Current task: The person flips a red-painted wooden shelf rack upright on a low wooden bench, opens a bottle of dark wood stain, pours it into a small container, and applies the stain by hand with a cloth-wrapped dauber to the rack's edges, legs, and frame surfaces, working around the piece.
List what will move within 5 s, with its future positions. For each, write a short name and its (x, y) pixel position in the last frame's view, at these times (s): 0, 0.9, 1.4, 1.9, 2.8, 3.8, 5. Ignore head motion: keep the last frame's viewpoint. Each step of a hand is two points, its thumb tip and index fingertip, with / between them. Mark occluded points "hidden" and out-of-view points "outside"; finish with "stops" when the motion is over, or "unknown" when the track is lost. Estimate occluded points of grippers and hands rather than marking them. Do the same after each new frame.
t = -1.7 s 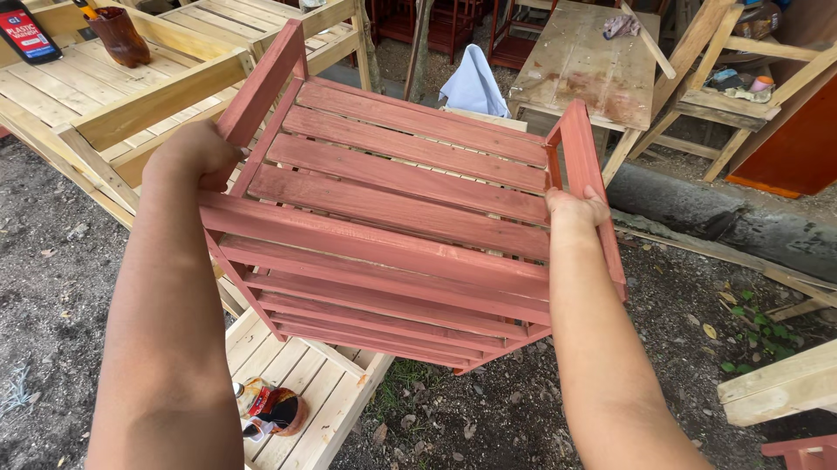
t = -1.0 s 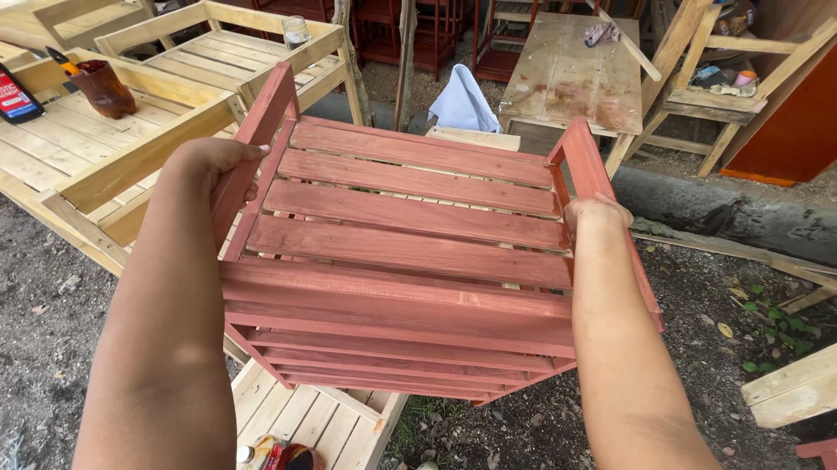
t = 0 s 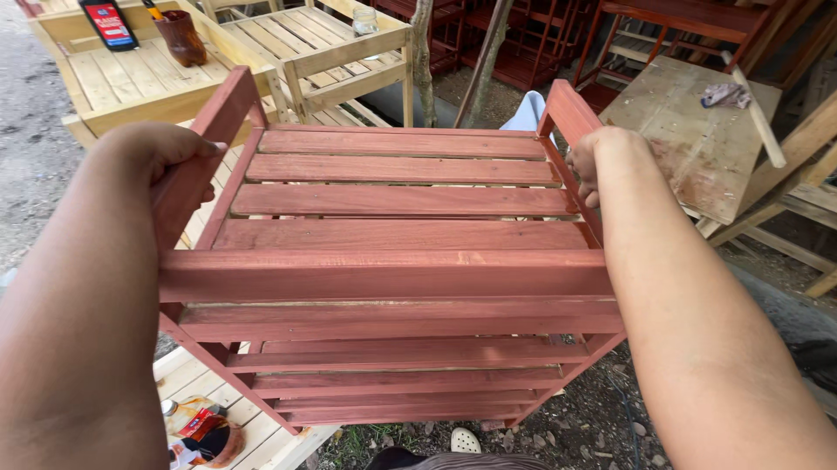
red wooden shelf rack: (399, 268) (329, 272) (302, 196) (297, 206) (291, 214) (305, 205) (308, 198)
left hand: (215, 145)/(204, 167) (25, 131)/(19, 154) (16, 141)/(1, 180) (41, 184)/(23, 225) (55, 189)/(26, 227) (103, 170)/(28, 181) (2, 243)/(85, 236)
right hand: (607, 194)/(594, 194) (646, 90)/(579, 115) (485, 26)/(447, 70) (422, 51)/(396, 80) (366, 75)/(370, 51) (316, 184)/(331, 137) (325, 153)/(338, 104)

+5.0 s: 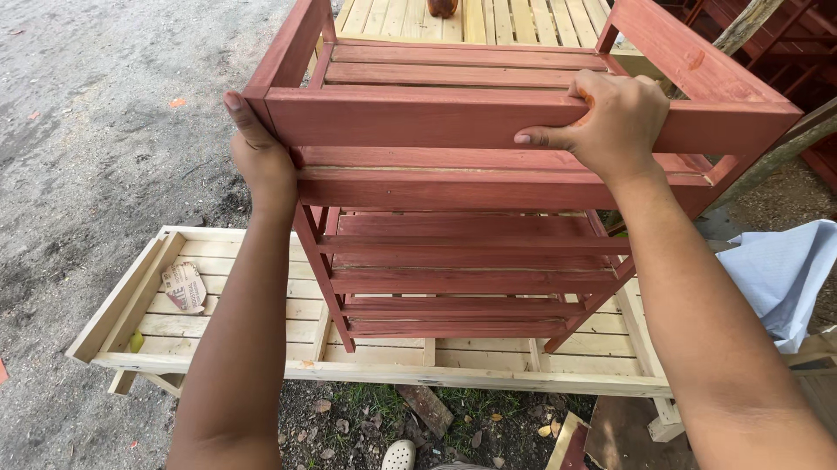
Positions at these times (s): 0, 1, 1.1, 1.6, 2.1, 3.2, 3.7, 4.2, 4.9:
red wooden shelf rack: (471, 189) (451, 210) (454, 211) (444, 234) (453, 258) (454, 310) (447, 353) (452, 347) (448, 275)
left hand: (224, 98)/(288, 119) (160, 147)/(248, 163) (149, 155)/(239, 169) (85, 153)/(187, 169) (153, 128)/(243, 163) (140, 313)/(212, 265) (106, 381)/(179, 323) (115, 353)/(195, 298) (228, 223)/(243, 217)
right hand: (522, 153)/(578, 106) (524, 152)/(585, 111) (519, 158)/(581, 117) (486, 185)/(560, 140) (517, 215)/(608, 195) (487, 357)/(579, 334) (456, 433)/(538, 405) (469, 393)/(559, 370) (486, 189)/(556, 147)

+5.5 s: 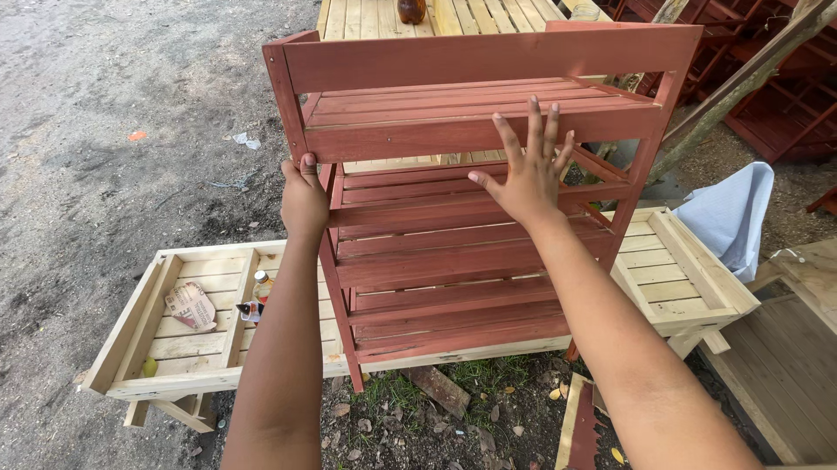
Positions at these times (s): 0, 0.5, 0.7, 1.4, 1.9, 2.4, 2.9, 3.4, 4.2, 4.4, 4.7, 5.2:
red wooden shelf rack: (471, 215) (457, 205) (457, 204) (453, 211) (451, 216) (452, 223) (447, 210) (454, 207) (455, 210) (461, 221) stops
left hand: (307, 141)/(304, 157) (292, 113)/(281, 131) (290, 126)/(282, 140) (297, 202)/(303, 219) (299, 214)/(307, 223) (290, 234)/(321, 259) (280, 221)/(312, 249) (307, 240)/(292, 258) (326, 306)/(294, 298) (320, 320)/(288, 314) (294, 340)/(264, 337) (249, 359)/(232, 356)
right hand: (465, 174)/(492, 106) (464, 195)/(472, 146) (464, 195)/(476, 166) (455, 266)/(469, 233) (522, 226)/(512, 235) (525, 222)/(514, 216) (522, 212)/(512, 208) (481, 245)/(479, 243) (434, 319)/(436, 268) (429, 309)/(412, 279) (382, 324)/(365, 304) (285, 368)/(297, 341)

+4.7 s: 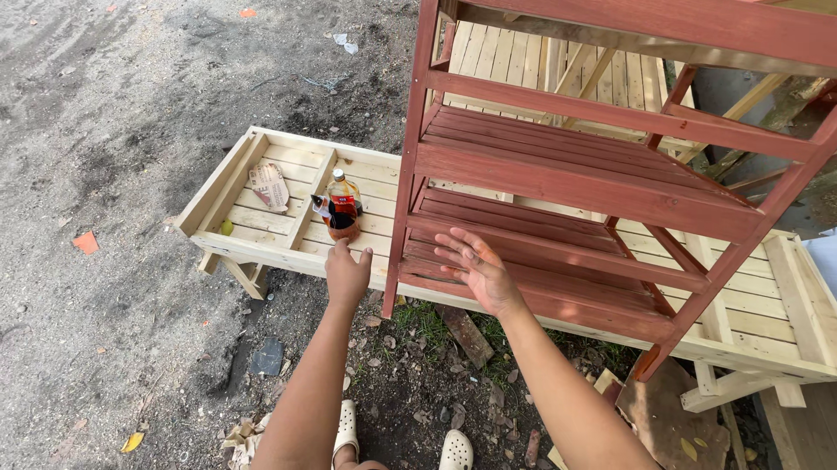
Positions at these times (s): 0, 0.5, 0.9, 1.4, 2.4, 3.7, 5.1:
amber plastic stain cup: (344, 227) (344, 227) (344, 227) (344, 227) (330, 245) (353, 263) (478, 343)
cloth-wrapped dauber: (327, 209) (327, 209) (327, 209) (329, 222) (304, 234) (306, 253) (468, 342)
left hand: (372, 241)/(345, 229) (326, 245)/(310, 238) (330, 260)/(321, 258) (341, 229)/(330, 232) (316, 243)/(315, 245) (320, 253)/(319, 259) (468, 354)/(479, 326)
right hand: (466, 249)/(450, 227) (359, 263)/(372, 243) (335, 281)/(364, 259) (336, 263)/(375, 240) (310, 269)/(356, 230) (354, 318)/(419, 273) (444, 360)/(509, 329)

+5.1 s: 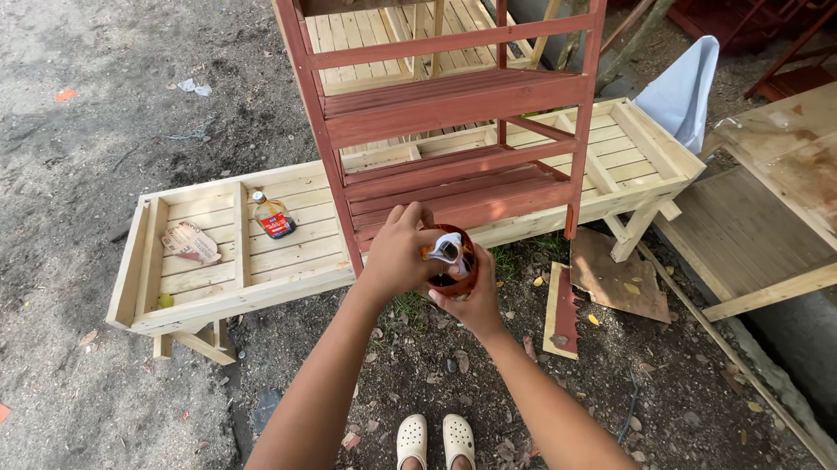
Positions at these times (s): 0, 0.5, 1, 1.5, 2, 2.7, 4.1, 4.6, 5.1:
amber plastic stain cup: (451, 264) (456, 267) (468, 258) (475, 255) (502, 251) (568, 275) (590, 262) (596, 257) (588, 268)
cloth-wrapped dauber: (445, 252) (455, 242) (449, 216) (454, 226) (479, 225) (553, 251) (603, 261) (594, 239) (571, 254)
left hand: (448, 267)/(446, 243) (465, 259)/(459, 235) (466, 221)/(461, 212) (461, 240)/(457, 220) (482, 212)/(472, 214) (564, 251)/(553, 243) (614, 270)/(614, 256) (606, 236)/(593, 234) (581, 246)/(573, 244)
right hand: (432, 292)/(468, 242) (435, 293)/(460, 245) (449, 285)/(476, 239) (455, 281)/(486, 238) (482, 280)/(513, 235) (561, 306)/(571, 257) (583, 291)/(585, 245) (579, 286)/(609, 239) (575, 296)/(600, 248)

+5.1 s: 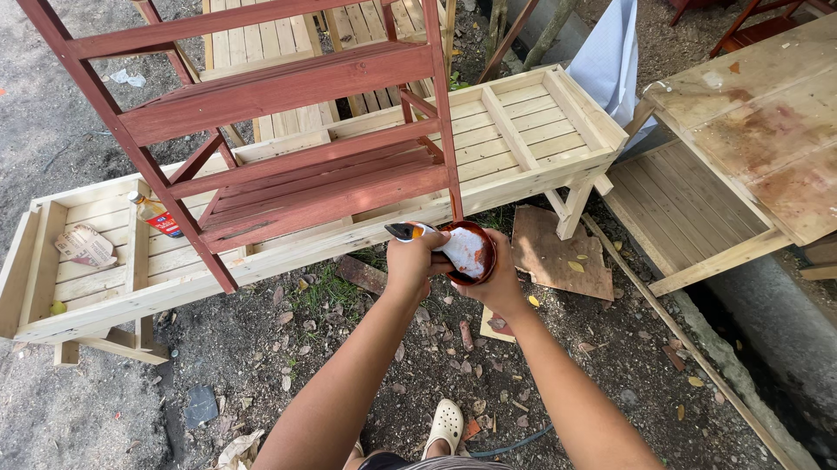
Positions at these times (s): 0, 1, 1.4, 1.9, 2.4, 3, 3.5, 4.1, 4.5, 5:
amber plastic stain cup: (467, 255) (478, 252) (485, 248) (490, 245) (493, 252) (491, 258) (494, 255) (452, 259) (404, 285) (345, 307)
cloth-wrapped dauber: (437, 242) (436, 242) (476, 252) (481, 251) (474, 247) (468, 229) (489, 240) (392, 273) (314, 313) (212, 332)
left hand: (445, 234)/(441, 231) (442, 260)/(438, 233) (472, 261)/(480, 240) (475, 273)/(475, 262) (477, 262)/(474, 236) (482, 247)/(474, 226) (493, 250)/(488, 222) (372, 271)/(372, 263) (294, 325)/(300, 319) (192, 350)/(202, 338)
right hand: (453, 286)/(480, 233) (466, 284)/(483, 230) (467, 282)/(482, 229) (478, 281)/(490, 228) (476, 285)/(489, 232) (473, 288)/(495, 231) (476, 284)/(491, 232) (438, 291)/(453, 244) (398, 316)/(411, 264) (342, 338)/(351, 284)

